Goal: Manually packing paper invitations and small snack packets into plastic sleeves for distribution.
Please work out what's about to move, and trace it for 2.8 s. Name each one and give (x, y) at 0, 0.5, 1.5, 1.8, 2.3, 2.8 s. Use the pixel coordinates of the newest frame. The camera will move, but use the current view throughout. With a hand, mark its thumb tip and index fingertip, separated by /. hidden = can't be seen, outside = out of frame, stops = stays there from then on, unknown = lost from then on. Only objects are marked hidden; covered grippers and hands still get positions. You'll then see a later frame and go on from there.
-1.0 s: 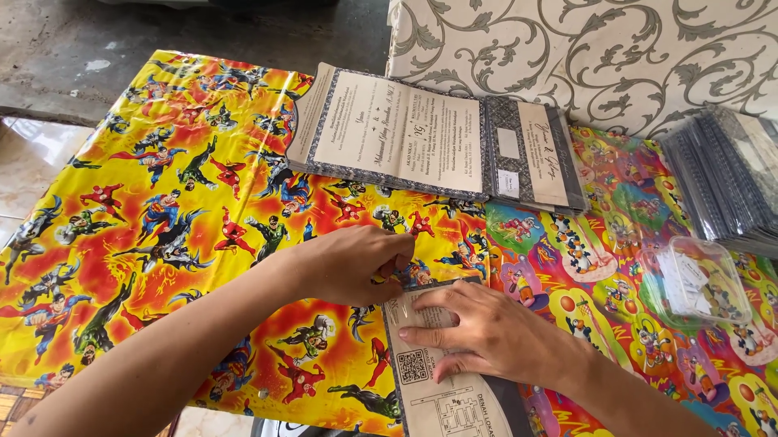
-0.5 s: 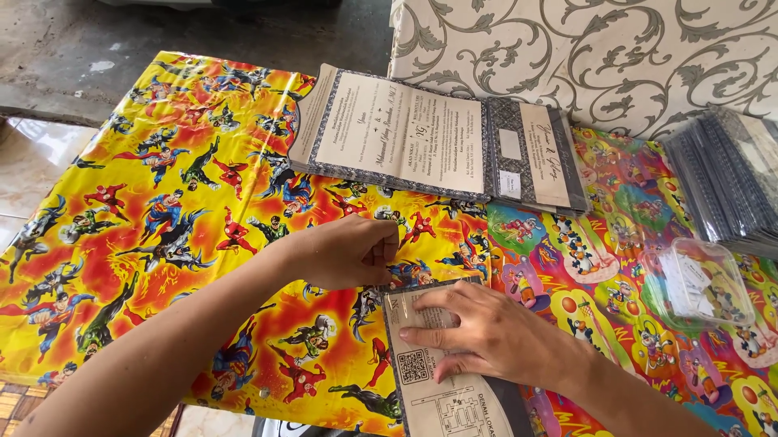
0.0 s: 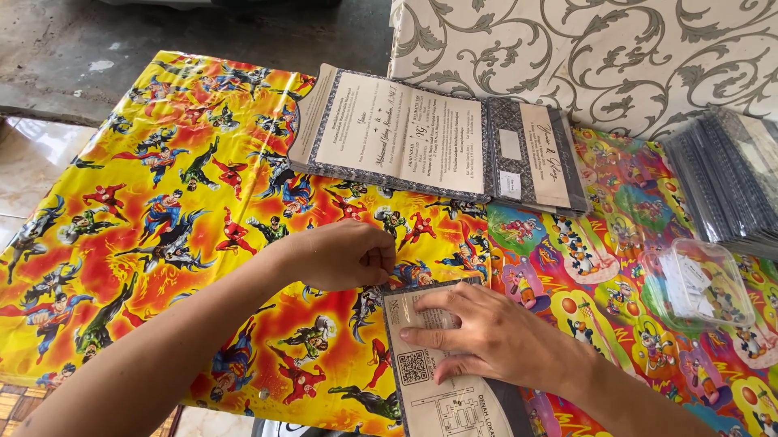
left hand: (381, 274)/(383, 277) (420, 276)/(408, 272) (432, 267)/(421, 266) (433, 260)/(418, 262) (436, 271)/(423, 257) (427, 257)/(415, 261)
right hand: (433, 381)/(403, 337) (429, 361)/(409, 326) (452, 320)/(458, 295) (451, 320)/(462, 301) stops

